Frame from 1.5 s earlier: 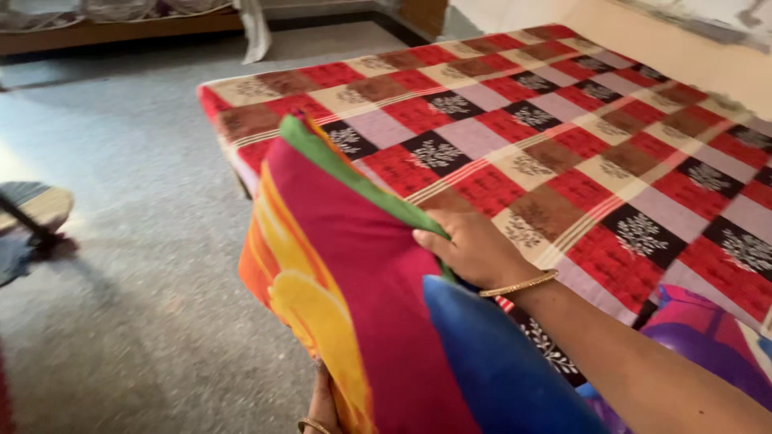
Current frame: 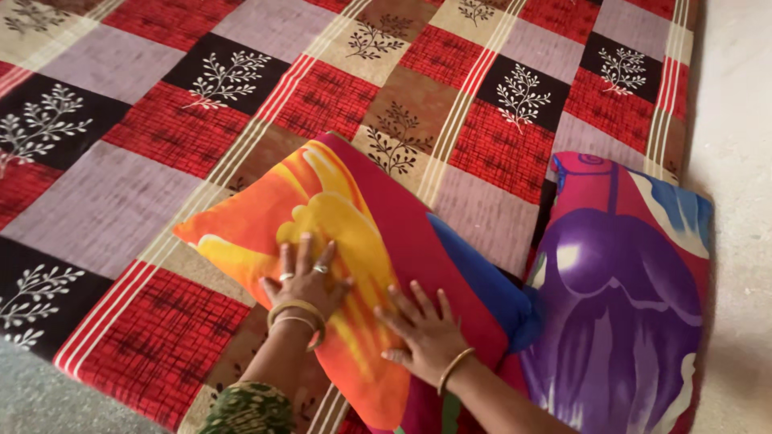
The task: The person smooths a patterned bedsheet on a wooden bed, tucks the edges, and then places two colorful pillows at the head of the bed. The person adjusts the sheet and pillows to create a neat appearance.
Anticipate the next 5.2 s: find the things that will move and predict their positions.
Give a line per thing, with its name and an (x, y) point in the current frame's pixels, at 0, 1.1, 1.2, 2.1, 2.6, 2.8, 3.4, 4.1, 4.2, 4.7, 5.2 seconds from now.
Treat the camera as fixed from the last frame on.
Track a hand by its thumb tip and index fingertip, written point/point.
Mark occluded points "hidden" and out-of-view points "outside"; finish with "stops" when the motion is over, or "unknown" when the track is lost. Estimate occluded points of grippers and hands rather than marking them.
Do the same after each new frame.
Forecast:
pink pillow with orange tulip print: (362, 277) (381, 312) (380, 312) (729, 116) (718, 161) stops
left hand: (351, 286)/(331, 246) (351, 356)/(318, 341) (340, 356)/(320, 336) (747, 164)/(756, 55) (639, 309)/(653, 239) (598, 373)/(611, 306) outside/(541, 414) outside/(519, 417) outside/(519, 420) (471, 405)/(462, 350) (405, 387)/(384, 332)
right hand: (385, 353)/(381, 305) (467, 279)/(477, 288) (469, 282)/(474, 289) outside (729, 295)/(746, 262) (642, 370)/(655, 334) outside/(582, 419) outside/(567, 417) outside/(568, 417) (514, 406)/(519, 369) (418, 376)/(419, 341)

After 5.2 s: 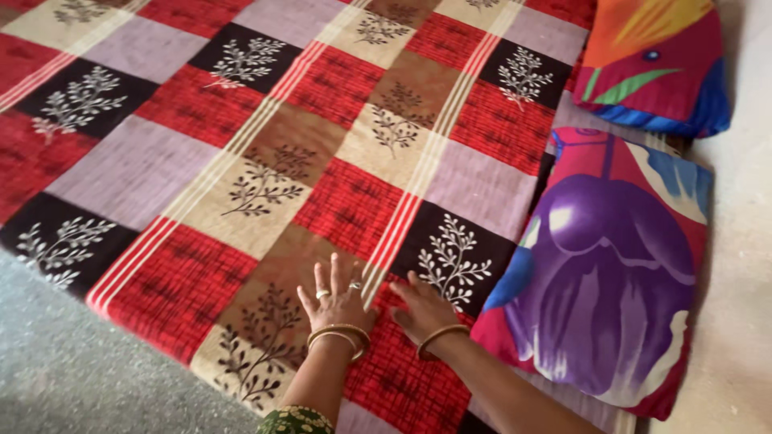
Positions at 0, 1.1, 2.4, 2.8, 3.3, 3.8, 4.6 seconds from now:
left hand: (374, 313)/(357, 262) (234, 363)/(165, 339) outside outside (231, 424)/outside outside outside/(223, 433)
right hand: (390, 310)/(396, 281) (301, 300)/(271, 281) outside outside (247, 368)/(217, 394) (249, 344)/(218, 358) (216, 352)/(215, 350)

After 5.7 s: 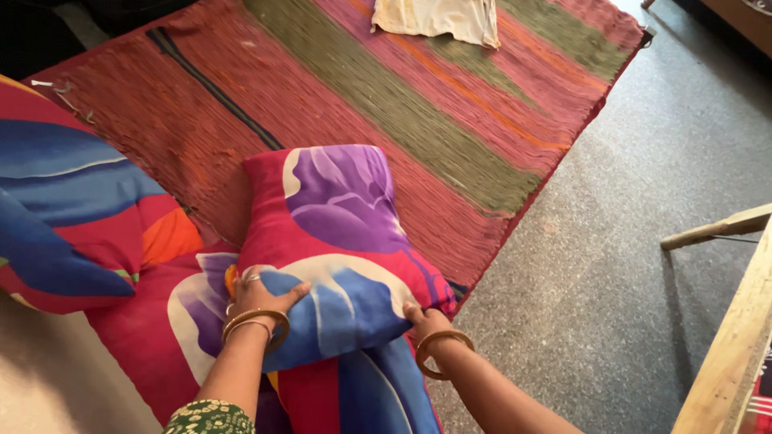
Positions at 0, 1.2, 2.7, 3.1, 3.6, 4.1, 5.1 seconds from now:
pink pillow with purple and blue flowers: (332, 253) (370, 309) outside outside outside hidden hidden
left hand: (311, 286)/(265, 266) (305, 305)/(266, 306) (550, 391)/(534, 346) outside/(632, 433) outside outside outside
right hand: (408, 303)/(414, 317) (448, 236)/(446, 222) outside outside outside unknown

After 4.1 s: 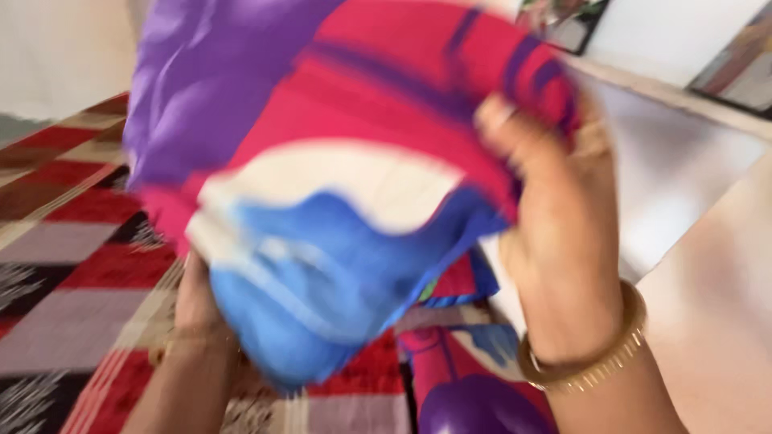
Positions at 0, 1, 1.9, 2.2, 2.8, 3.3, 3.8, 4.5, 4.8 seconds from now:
pink pillow with purple and blue flowers: (344, 163) (464, 178) stops
left hand: (260, 168)/(260, 172) (492, 375)/(459, 337) (487, 389)/(463, 349) outside/(493, 433) outside outside outside outside/(443, 423) outside
right hand: (497, 131)/(517, 78) (528, 422)/(522, 375) (532, 432)/(527, 384) outside outside outside outside outside outside

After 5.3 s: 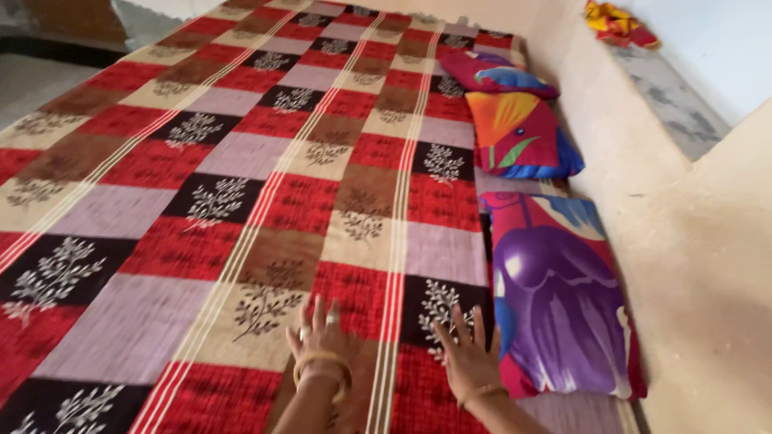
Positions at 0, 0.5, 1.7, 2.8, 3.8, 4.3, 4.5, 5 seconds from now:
left hand: (352, 337)/(332, 301) (300, 291)/(283, 249) (293, 338)/(273, 298) (327, 315)/(327, 275) (364, 291)/(381, 250) (370, 295)/(388, 257) (372, 301)/(387, 281) (371, 297)/(384, 248)
right hand: (449, 355)/(438, 322) (382, 304)/(370, 275) (377, 297)/(384, 272) (366, 307)/(375, 281) (395, 297)/(410, 263) (400, 301)/(420, 269) (416, 313)/(432, 281) (404, 297)/(424, 274)

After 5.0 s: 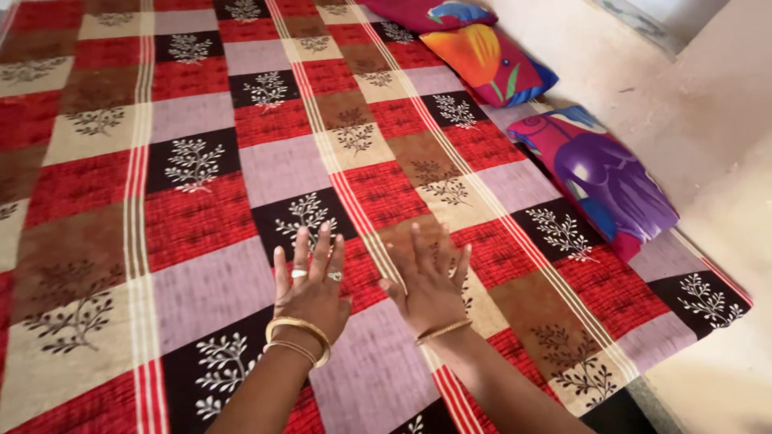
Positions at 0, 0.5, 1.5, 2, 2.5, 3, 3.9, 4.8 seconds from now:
left hand: (348, 299)/(336, 237) (342, 308)/(326, 243) (337, 341)/(335, 267) (315, 345)/(320, 277) (316, 354)/(328, 284) (301, 336)/(321, 280) (351, 296)/(381, 258) (398, 293)/(437, 266)
right hand: (383, 281)/(392, 245) (385, 303)/(386, 249) (381, 316)/(371, 269) (386, 314)/(406, 254) (388, 313)/(390, 266) (375, 325)/(391, 271) (379, 317)/(397, 270) (418, 322)/(447, 281)

